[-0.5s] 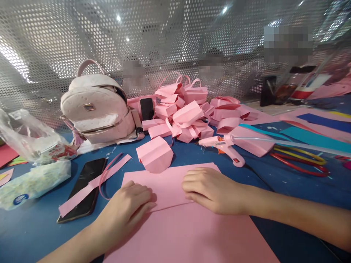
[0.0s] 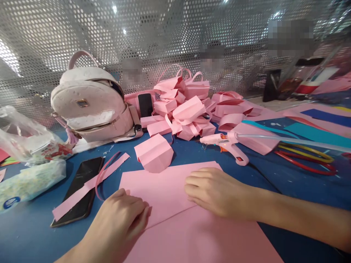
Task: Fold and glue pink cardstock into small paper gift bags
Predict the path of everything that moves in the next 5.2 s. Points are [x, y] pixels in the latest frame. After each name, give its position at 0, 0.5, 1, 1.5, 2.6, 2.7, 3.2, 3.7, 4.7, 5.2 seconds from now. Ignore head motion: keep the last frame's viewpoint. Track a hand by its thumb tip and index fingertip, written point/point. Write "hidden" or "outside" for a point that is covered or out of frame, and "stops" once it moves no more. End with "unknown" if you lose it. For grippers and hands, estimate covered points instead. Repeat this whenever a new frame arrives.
wide pink cardstock strip: [166, 202] [167, 203] [174, 204] [166, 206] [172, 200] [171, 199] [170, 202] [172, 203] [172, 202] [176, 200]
left hand: [147, 204]/[137, 227] [147, 205]/[143, 216] [160, 224]/[179, 212] outside/[132, 242] [162, 213]/[179, 210] [161, 217]/[182, 209] [158, 217]/[180, 208] [157, 213]/[158, 222] [156, 218]/[177, 210] [155, 212]/[166, 209]
right hand: [188, 195]/[197, 201] [198, 194]/[200, 205] [196, 193]/[197, 203] [191, 196]/[196, 204] [188, 200]/[189, 203] [191, 201]/[187, 204] [211, 204]/[195, 196] [188, 199]/[196, 206] [208, 207]/[192, 209] [237, 191]/[229, 198]

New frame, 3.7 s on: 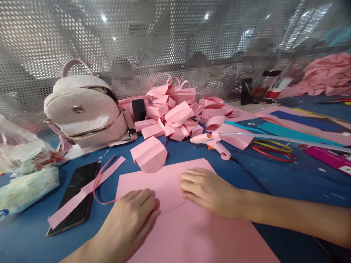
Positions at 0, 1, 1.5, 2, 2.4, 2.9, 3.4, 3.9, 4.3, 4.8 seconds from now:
wide pink cardstock strip: [168, 197] [168, 196] [172, 194] [166, 201] [163, 199] [164, 198] [162, 201] [165, 200] [169, 200] [175, 212]
left hand: [155, 206]/[157, 215] [155, 212]/[173, 203] [154, 206]/[164, 203] [147, 219]/[143, 227] [145, 212]/[143, 225] [148, 220]/[178, 207] [111, 248]/[152, 220] [110, 248]/[141, 231] [110, 249]/[141, 238] [195, 207]/[190, 204]
right hand: [182, 192]/[189, 197] [199, 195]/[186, 200] [222, 180]/[216, 187] [177, 199]/[183, 204] [174, 200]/[179, 203] [176, 196]/[175, 197] [178, 196]/[177, 197] [193, 210]/[175, 210] [233, 191]/[211, 191] [217, 181]/[212, 183]

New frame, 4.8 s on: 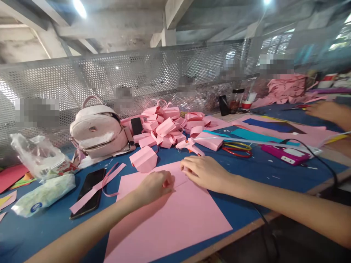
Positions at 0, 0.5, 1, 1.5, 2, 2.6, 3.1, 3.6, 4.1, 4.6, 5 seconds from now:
wide pink cardstock strip: [159, 192] [168, 197] [165, 197] [151, 182] [156, 180] [156, 185] [155, 185] [154, 181] [153, 181] [152, 185] [155, 180]
left hand: [173, 189]/[169, 187] [171, 167]/[162, 174] [165, 194]/[162, 193] [144, 184]/[136, 185] [153, 185]/[154, 185] [150, 188]/[154, 187] [147, 185]/[154, 187] [143, 182]/[154, 183] [133, 196]/[145, 189] [129, 209]/[139, 195] [125, 208]/[140, 195]
right hand: [186, 169]/[184, 171] [167, 161]/[171, 162] [155, 165]/[159, 167] [162, 152]/[166, 160] [164, 178]/[168, 179] [161, 180]/[162, 184] [159, 177]/[158, 183] [161, 172]/[157, 180] [162, 185]/[159, 182] [159, 192]/[156, 178] [179, 174]/[179, 171]

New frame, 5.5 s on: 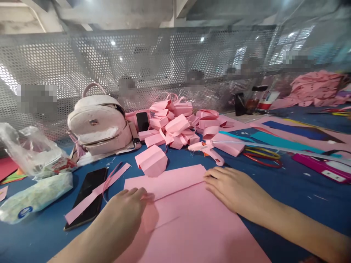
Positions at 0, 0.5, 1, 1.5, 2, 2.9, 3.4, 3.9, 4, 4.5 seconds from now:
wide pink cardstock strip: [173, 194] [183, 208] [180, 215] [180, 221] [179, 210] [186, 202] [180, 213] [172, 203] stops
left hand: [134, 211]/[151, 203] [176, 202]/[173, 199] [181, 206]/[173, 209] [176, 212]/[167, 216] [191, 193]/[191, 198] [179, 181]/[175, 184] [176, 186]/[169, 181] [162, 182]/[158, 195] [161, 182]/[158, 197] [160, 188]/[159, 203]
right hand: [206, 182]/[204, 186] [191, 195]/[191, 195] [190, 189]/[188, 194] [217, 163]/[218, 171] [196, 185]/[194, 193] [190, 219]/[198, 221] [161, 182]/[169, 179] [161, 183]/[174, 189] [162, 185]/[173, 190] [162, 187]/[170, 197]

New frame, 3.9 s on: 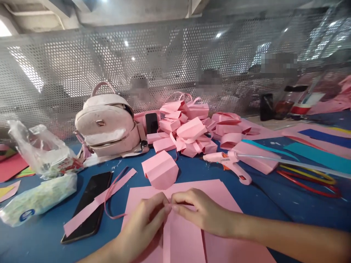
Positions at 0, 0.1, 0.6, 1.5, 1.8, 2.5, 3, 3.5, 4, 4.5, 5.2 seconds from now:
wide pink cardstock strip: [184, 235] [185, 235] [185, 238] [186, 233] [186, 236] [186, 235] [187, 233] [186, 234] [188, 230] [181, 228] [182, 228]
left hand: [171, 203]/[166, 219] [171, 203]/[166, 221] [169, 212]/[167, 231] [171, 206]/[165, 219] [171, 204]/[165, 214] [171, 207]/[167, 213] [175, 208]/[167, 215] [174, 211]/[167, 217] [174, 214]/[169, 220] [171, 201]/[158, 211] [172, 217]/[163, 219]
right hand: [170, 204]/[187, 214] [172, 206]/[185, 216] [172, 211]/[181, 226] [170, 204]/[180, 212] [170, 210]/[179, 217] [173, 206]/[179, 214] [171, 204]/[180, 214] [172, 201]/[180, 210] [173, 196]/[177, 203] [171, 204]/[173, 197] [172, 200]/[175, 195]

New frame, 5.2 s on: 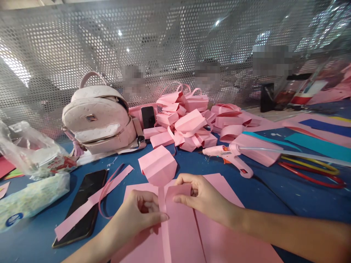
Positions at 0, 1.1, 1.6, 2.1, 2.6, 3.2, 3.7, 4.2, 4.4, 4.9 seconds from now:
wide pink cardstock strip: [182, 228] [178, 217] [179, 216] [179, 215] [179, 209] [179, 208] [180, 205] [179, 203] [179, 202] [178, 194]
narrow pink cardstock strip: [165, 223] [162, 221] [162, 220] [162, 220] [163, 220] [152, 204] [153, 205] [152, 211] [159, 212] [163, 223]
left hand: [171, 216]/[161, 219] [166, 199]/[156, 209] [167, 204]/[157, 213] [168, 210]/[159, 220] [168, 209]/[158, 217] [170, 217]/[162, 221] [171, 222]/[163, 228] [171, 213]/[160, 218] [172, 219]/[162, 225] [176, 226]/[164, 225]
right hand: [171, 198]/[174, 192] [169, 195]/[171, 194] [171, 189]/[177, 191] [172, 185]/[178, 189] [168, 197]/[177, 195] [170, 190]/[174, 190] [172, 182]/[180, 188] [170, 192]/[174, 191] [170, 191]/[174, 190] [172, 187]/[175, 188]

